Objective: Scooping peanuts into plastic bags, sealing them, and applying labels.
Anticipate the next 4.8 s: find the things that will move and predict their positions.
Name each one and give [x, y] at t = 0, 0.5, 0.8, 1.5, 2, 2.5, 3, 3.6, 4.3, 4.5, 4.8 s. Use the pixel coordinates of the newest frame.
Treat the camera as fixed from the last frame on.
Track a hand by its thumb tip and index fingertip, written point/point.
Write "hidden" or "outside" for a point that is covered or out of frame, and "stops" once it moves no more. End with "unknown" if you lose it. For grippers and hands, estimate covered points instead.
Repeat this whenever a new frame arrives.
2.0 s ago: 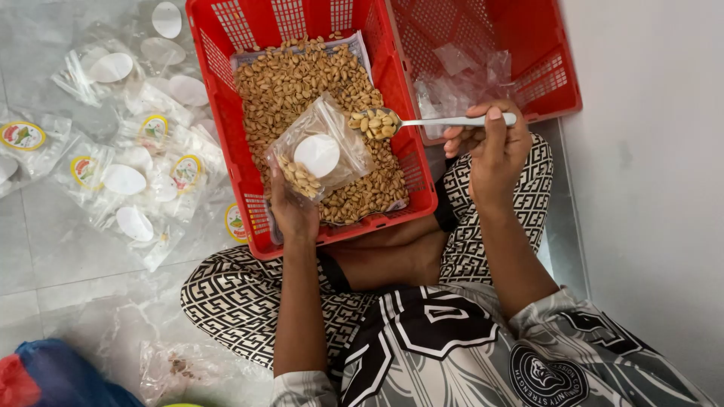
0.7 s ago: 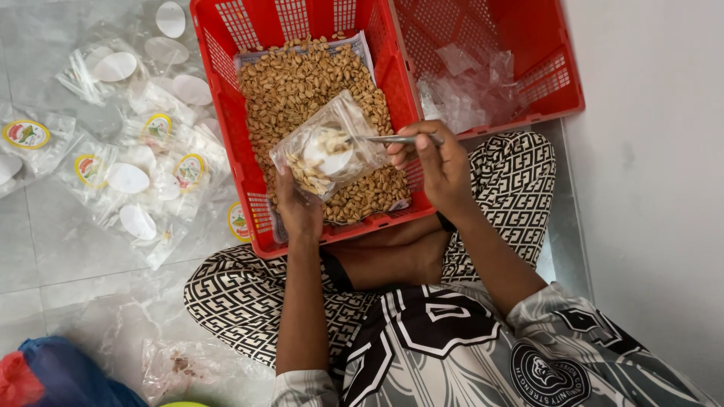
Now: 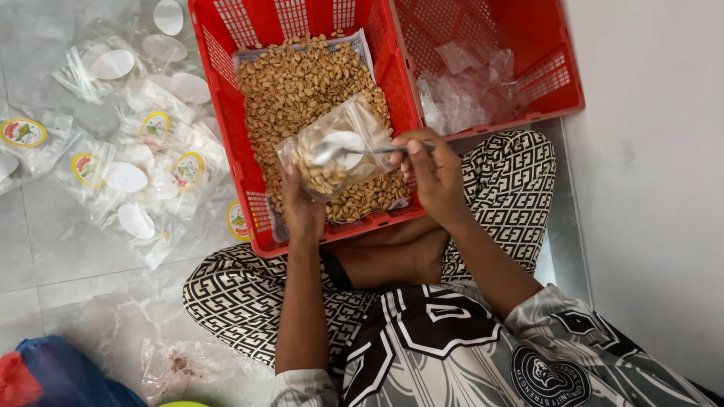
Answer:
metal spoon: [371, 150] [369, 147] [388, 136] [381, 146] [449, 108] [367, 180] [364, 175] [441, 113] [433, 110] [419, 119] [389, 126]
left hand: [290, 162]/[282, 146] [296, 162]/[287, 143] [290, 156]/[281, 134] [315, 164]/[291, 144] [304, 162]/[282, 143] stops
right hand: [412, 143]/[393, 147] [414, 145]/[397, 142] [442, 127]/[420, 128] [422, 137]/[406, 140] [510, 104]/[489, 105] [378, 175]/[373, 179] [390, 160]/[377, 162] [502, 107]/[479, 108] [493, 106]/[469, 109] [470, 116]/[447, 118] [437, 128]/[415, 129]

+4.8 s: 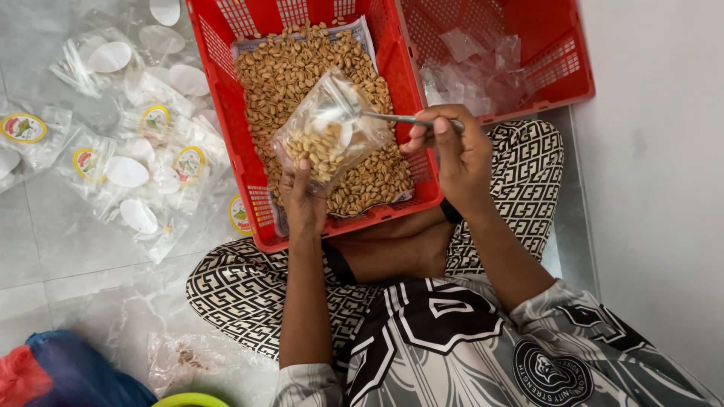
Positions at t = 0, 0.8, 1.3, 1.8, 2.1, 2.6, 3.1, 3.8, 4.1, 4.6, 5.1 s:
metal spoon: [391, 118] [373, 150] [363, 157] [415, 102] [431, 94] [419, 105] [391, 115] [389, 127] [425, 112] [419, 103] [391, 156]
left hand: [306, 160]/[297, 138] [295, 158]/[289, 138] [297, 157]/[290, 138] [297, 157]/[288, 138] [300, 158]/[291, 138] [299, 158]/[290, 138] [298, 155]/[290, 136] [320, 156]/[312, 136] [314, 161]/[306, 167] [312, 153]/[297, 146] [301, 157]/[289, 139]
right hand: [441, 119]/[418, 120] [404, 139]/[394, 140] [384, 154]/[372, 148] [464, 107]/[450, 103] [489, 100]/[472, 96] [470, 112]/[452, 109] [432, 122]/[416, 114] [437, 119]/[419, 117] [483, 96]/[459, 100] [479, 98]/[457, 94] [419, 156]/[409, 146]

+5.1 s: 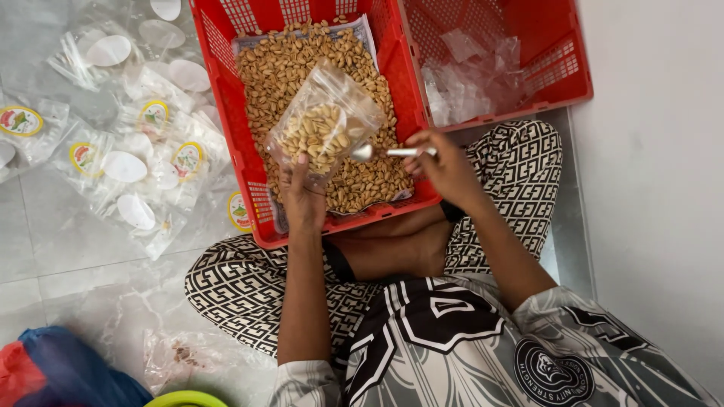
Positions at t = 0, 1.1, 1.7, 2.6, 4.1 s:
clear zip bag with oval label: [324, 123] [370, 158] [365, 156] [374, 165] [381, 177]
left hand: [302, 152]/[291, 134] [376, 193]/[369, 177] [374, 176]/[365, 173] [386, 177]/[376, 184] [394, 165]/[382, 179]
right hand: [421, 153]/[411, 143] [383, 187]/[373, 169] [369, 176]/[365, 174] [376, 179]/[366, 165] [378, 166]/[369, 163]

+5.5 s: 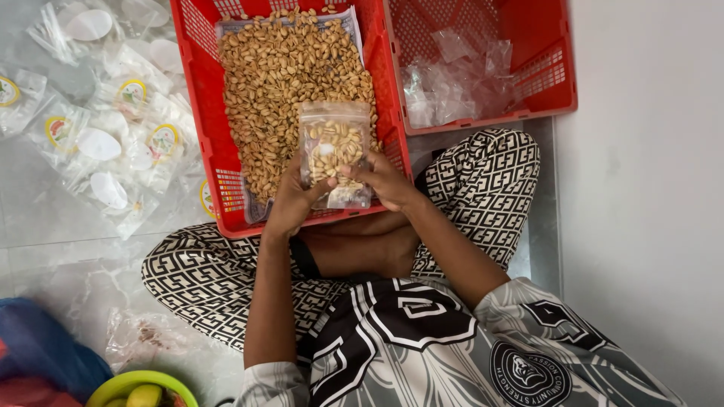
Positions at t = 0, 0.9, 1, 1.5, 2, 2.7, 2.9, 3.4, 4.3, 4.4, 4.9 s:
clear zip bag with oval label: [336, 154] [334, 152] [335, 153] [334, 151] [339, 148] [335, 167] [335, 170] [339, 175] [342, 197] stops
left hand: [340, 176]/[323, 143] [337, 167]/[335, 174] [337, 171]/[333, 175] [346, 182]/[335, 170] [347, 188]/[336, 166] [345, 165]/[330, 178] [346, 168]/[319, 187] [347, 166]/[335, 179] [335, 161]/[334, 168] [335, 160]/[334, 161] [334, 167]/[331, 170]
right hand: [340, 166]/[335, 153] [342, 164]/[336, 159] [343, 164]/[339, 160] [338, 169]/[332, 162] [343, 171]/[338, 160] [333, 175]/[329, 169] [339, 164]/[337, 167] [340, 165]/[334, 160] stops

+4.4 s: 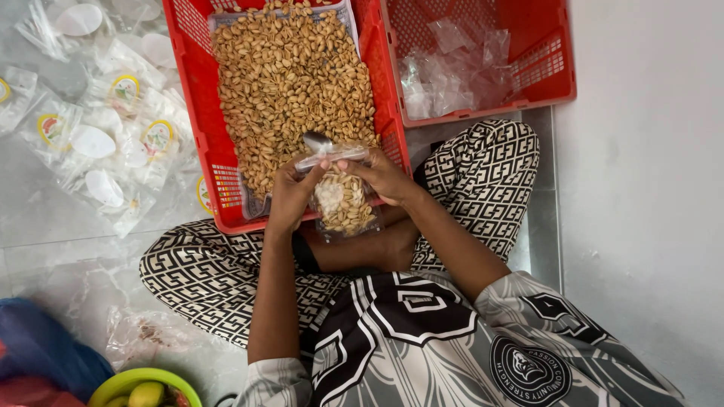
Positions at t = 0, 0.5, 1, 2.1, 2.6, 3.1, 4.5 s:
left hand: [332, 154]/[331, 155] [331, 161]/[329, 165] [341, 169]/[332, 157] [333, 160]/[325, 156] stops

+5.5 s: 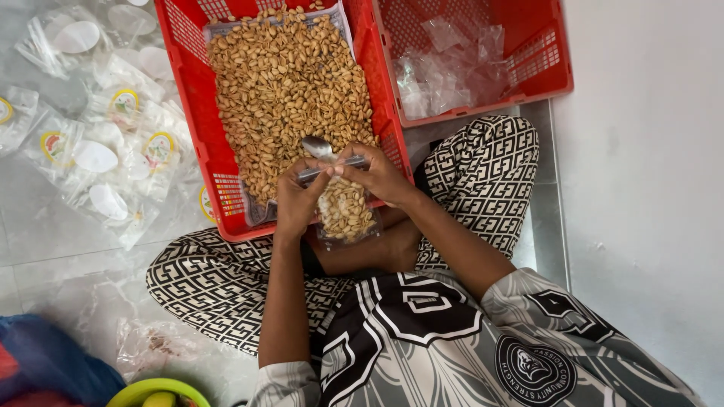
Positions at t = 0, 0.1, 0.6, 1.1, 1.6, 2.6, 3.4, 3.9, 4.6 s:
clear zip bag with oval label: [343, 202] [343, 198] [342, 194] [344, 199] [345, 202] [340, 190] [340, 188] [344, 201] [339, 191]
left hand: [336, 166]/[331, 163] [330, 166]/[329, 164] [323, 160]/[322, 159] [332, 163]/[328, 159] [336, 164]/[329, 160] [309, 157]/[310, 161] [304, 154]/[309, 158] [334, 165]/[329, 164] [294, 154]/[308, 170]
right hand: [334, 167]/[337, 164] [336, 165]/[338, 162] [339, 154]/[335, 151] [337, 162]/[340, 161] [336, 163]/[339, 162] [344, 150]/[342, 152] [352, 146]/[356, 152] [332, 164]/[337, 161] [355, 139]/[343, 150]

